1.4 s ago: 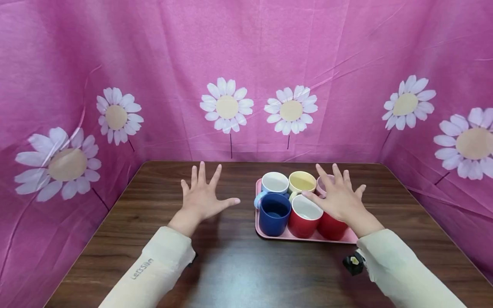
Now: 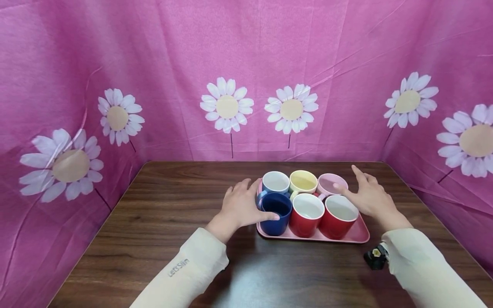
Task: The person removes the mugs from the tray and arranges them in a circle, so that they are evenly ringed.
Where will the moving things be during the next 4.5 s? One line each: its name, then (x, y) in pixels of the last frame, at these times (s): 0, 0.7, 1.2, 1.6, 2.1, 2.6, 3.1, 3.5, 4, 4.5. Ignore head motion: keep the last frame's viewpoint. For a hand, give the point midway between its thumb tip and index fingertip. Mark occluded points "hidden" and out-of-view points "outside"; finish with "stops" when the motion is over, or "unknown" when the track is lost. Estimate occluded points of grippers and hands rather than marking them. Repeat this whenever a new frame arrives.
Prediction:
dark blue mug: (276, 214) (276, 214) (277, 213) (278, 214) (278, 213) (278, 213) (277, 209) (276, 195) (258, 184) (237, 190)
left hand: (274, 197) (281, 206) (282, 207) (282, 204) (283, 206) (283, 207) (283, 202) (281, 189) (263, 179) (241, 184)
right hand: (354, 175) (367, 182) (369, 198) (367, 208) (366, 215) stops

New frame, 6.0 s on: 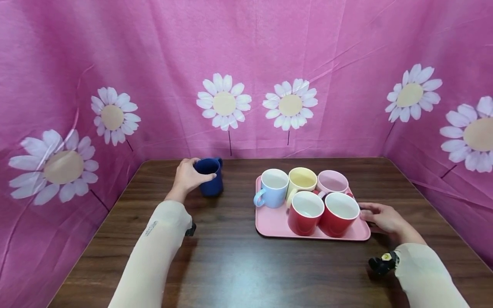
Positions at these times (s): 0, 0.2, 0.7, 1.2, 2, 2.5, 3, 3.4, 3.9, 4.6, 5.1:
left hand: (211, 169) (209, 168) (207, 170) (206, 170) (210, 155) (234, 157) (258, 168) (276, 179) (297, 194) (314, 208) (315, 208)

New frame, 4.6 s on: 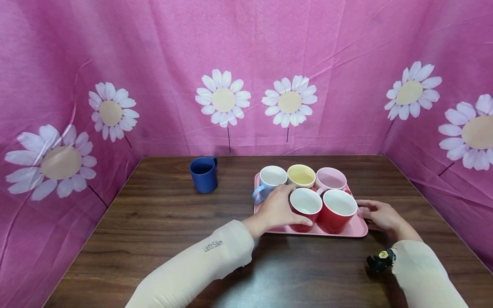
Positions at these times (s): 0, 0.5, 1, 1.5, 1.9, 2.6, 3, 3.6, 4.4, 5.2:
red mug with white interior: (304, 210) (305, 210) (306, 210) (305, 210) (305, 208) (300, 183) (280, 169) (241, 157) (194, 158) (170, 167)
left hand: (312, 205) (314, 205) (313, 204) (312, 204) (311, 201) (306, 176) (286, 161) (245, 146) (192, 149) (166, 157)

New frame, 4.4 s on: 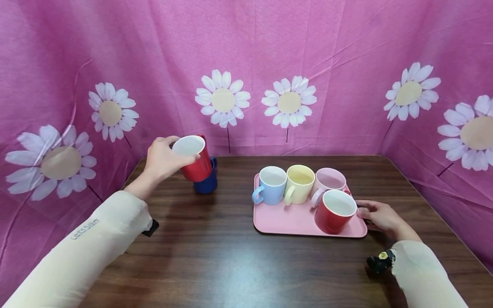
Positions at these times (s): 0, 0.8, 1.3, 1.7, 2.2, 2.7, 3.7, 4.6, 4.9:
red mug with white interior: (193, 158) (169, 167) (171, 176) (174, 182) (177, 184) (179, 184) stops
left hand: (192, 149) (166, 157) (168, 167) (171, 173) (174, 176) (177, 176) (178, 176) (192, 142) (210, 137)

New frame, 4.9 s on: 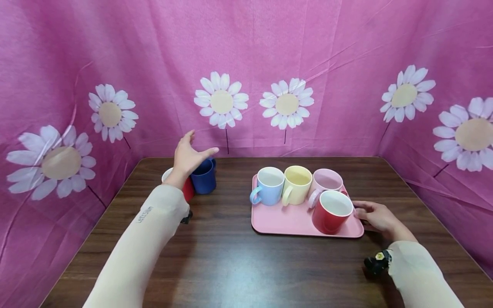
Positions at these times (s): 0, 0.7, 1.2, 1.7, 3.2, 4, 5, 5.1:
red mug with white interior: (333, 212) (333, 212) (333, 212) (333, 212) (334, 212) (330, 212) (325, 185) (320, 179)
left hand: (209, 138) (263, 144) (296, 158) (322, 175) (345, 206) (340, 210) (335, 179) (330, 173)

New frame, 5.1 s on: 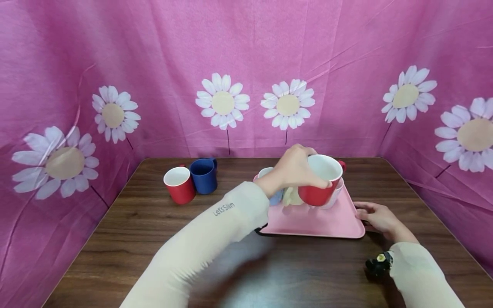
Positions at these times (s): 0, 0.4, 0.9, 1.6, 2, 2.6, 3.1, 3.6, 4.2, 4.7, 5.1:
red mug with white interior: (320, 180) (291, 161) (255, 156) (232, 176) (229, 185) (225, 185) (226, 185) (224, 183) stops
left hand: (330, 173) (300, 152) (261, 146) (235, 167) (232, 177) (229, 177) (229, 177) (228, 174) (225, 170) (240, 165) (253, 176)

